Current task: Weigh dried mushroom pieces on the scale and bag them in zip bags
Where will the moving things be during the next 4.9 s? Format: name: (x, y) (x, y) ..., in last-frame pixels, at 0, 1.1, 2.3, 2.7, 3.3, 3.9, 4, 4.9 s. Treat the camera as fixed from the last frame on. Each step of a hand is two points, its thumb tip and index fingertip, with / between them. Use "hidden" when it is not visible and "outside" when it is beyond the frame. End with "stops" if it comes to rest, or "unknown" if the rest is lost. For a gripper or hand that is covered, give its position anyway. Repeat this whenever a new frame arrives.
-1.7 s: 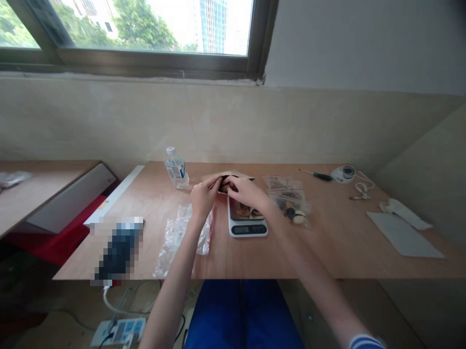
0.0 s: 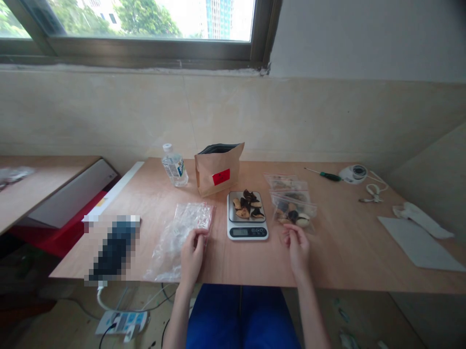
brown paper pouch with red label: (218, 169) (221, 168) (221, 185) (220, 183) (222, 174) (220, 171) (219, 169) (215, 167)
left hand: (203, 235)/(208, 234) (210, 143)/(205, 145) (220, 183)/(222, 179) (218, 179)/(221, 176) (204, 162)/(199, 158) (202, 160)/(206, 162) (200, 157)/(204, 159) (208, 235)/(205, 230)

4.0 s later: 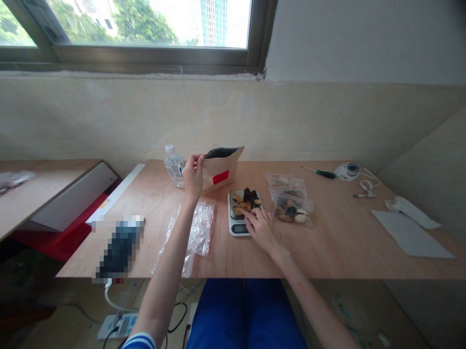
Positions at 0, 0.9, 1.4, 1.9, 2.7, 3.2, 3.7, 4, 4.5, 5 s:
dark oval dried mushroom piece: hidden hidden hidden hidden hidden hidden (254, 193) (254, 193) (256, 191) (273, 209)
small dried mushroom piece: hidden hidden hidden (253, 199) (277, 226) (280, 225) (255, 199) hidden hidden hidden
left hand: (202, 157)/(205, 158) (210, 232)/(207, 228) (205, 230)/(205, 231) (205, 231)/(206, 232) stops
right hand: (248, 220)/(243, 211) (287, 229)/(282, 224) (273, 214)/(268, 212) (256, 201)/(255, 199) (281, 233)/(280, 228) (282, 234)/(282, 228) (257, 198)/(258, 199) (259, 191)/(259, 189) (254, 192)/(257, 191) (272, 208)/(275, 210)

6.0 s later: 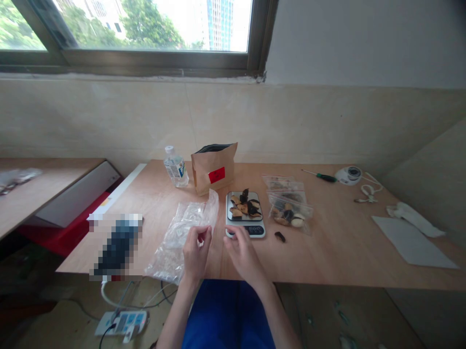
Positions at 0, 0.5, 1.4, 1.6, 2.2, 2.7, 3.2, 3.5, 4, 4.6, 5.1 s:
clear zip bag: (205, 215) (221, 222) (216, 207) (214, 207) (220, 207) (218, 204) (218, 207) (218, 207) (221, 208) (218, 209) (216, 210)
bunch of dried mushroom pieces: (245, 206) (245, 206) (245, 206) (243, 205) (242, 201) (240, 204) (243, 211) (248, 210) (241, 197) (220, 217) (216, 220)
left hand: (209, 231)/(208, 233) (214, 234)/(217, 225) (209, 206)/(211, 200) (207, 203)/(211, 198) (212, 204)/(220, 204) (208, 202)/(215, 200) (208, 204)/(214, 201) (207, 204)/(214, 202) (212, 204)/(218, 202) (209, 207)/(214, 201) (203, 208)/(208, 203)
right hand: (228, 238)/(226, 227) (242, 218)/(236, 216) (248, 212)/(249, 201) (251, 210)/(251, 204) (246, 192)/(242, 194) (236, 208)/(239, 196) (240, 215)/(241, 209) (246, 210)/(244, 207) (242, 197)/(238, 192) (232, 205)/(225, 198) (235, 202)/(238, 193)

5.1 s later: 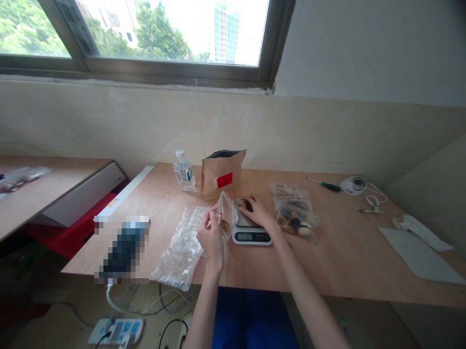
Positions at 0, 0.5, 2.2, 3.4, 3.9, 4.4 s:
clear zip bag: (224, 215) (228, 216) (248, 250) (250, 245) stops
bunch of dried mushroom pieces: (225, 225) (228, 226) (246, 257) (250, 251) stops
left hand: (213, 213)/(216, 208) (217, 213)/(221, 208) (228, 231)/(231, 226) (230, 229)/(231, 230) stops
right hand: (241, 208)/(243, 198) (250, 200)/(249, 194) (277, 233)/(265, 229) (275, 232)/(270, 231) (276, 233)/(272, 230) (278, 233)/(274, 231)

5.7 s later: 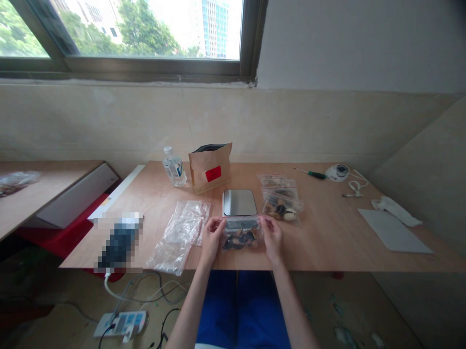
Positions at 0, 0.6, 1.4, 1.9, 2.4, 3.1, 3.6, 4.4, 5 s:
left hand: (224, 221)/(225, 221) (227, 222)/(229, 221) (229, 224)/(231, 221) (230, 224)/(230, 223) (234, 226)/(234, 225) (236, 229)/(237, 228) (237, 230)/(237, 229) (237, 229)/(238, 229) (232, 226)/(236, 226)
right hand: (262, 219)/(259, 218) (258, 220)/(255, 218) (254, 222)/(252, 221) (253, 222)/(251, 221) (249, 226)/(247, 224) (243, 229)/(242, 229) (243, 229)/(242, 230) (241, 229)/(240, 229) (245, 224)/(242, 225)

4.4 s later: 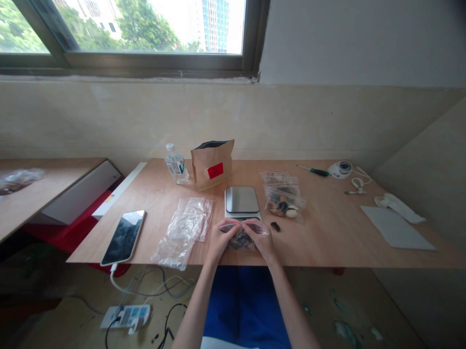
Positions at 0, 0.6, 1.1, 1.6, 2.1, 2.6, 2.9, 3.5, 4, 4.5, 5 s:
brown paper pouch with red label: (213, 164) (213, 164) (213, 164) (213, 164) (213, 164) (213, 164) (213, 164) (217, 167) (221, 182) (220, 181) (224, 181)
clear zip bag: (241, 236) (241, 235) (242, 234) (287, 207) (287, 204) stops
bunch of dried mushroom pieces: (241, 238) (241, 238) (242, 240) (287, 213) (284, 208) (286, 205) stops
dark oval dried mushroom piece: (275, 227) (275, 227) (275, 227) (275, 227) (275, 227) (275, 228) (259, 206) (242, 196) hidden hidden hidden
left hand: (239, 225)/(240, 225) (235, 222)/(238, 223) (214, 216)/(230, 223) (214, 216)/(227, 224) (216, 216)/(229, 224) (210, 192)/(210, 186) (190, 146)/(178, 141) (211, 153)/(208, 152) (217, 179)/(221, 171) (219, 185)/(225, 176) (220, 185)/(225, 176)
right hand: (244, 225)/(243, 226) (248, 221)/(245, 221) (271, 212)/(255, 220) (308, 194)/(315, 197) (283, 204)/(290, 197) (274, 228)/(271, 228) (257, 208)/(255, 206) (248, 183)/(242, 180) (231, 193)/(226, 198) unknown

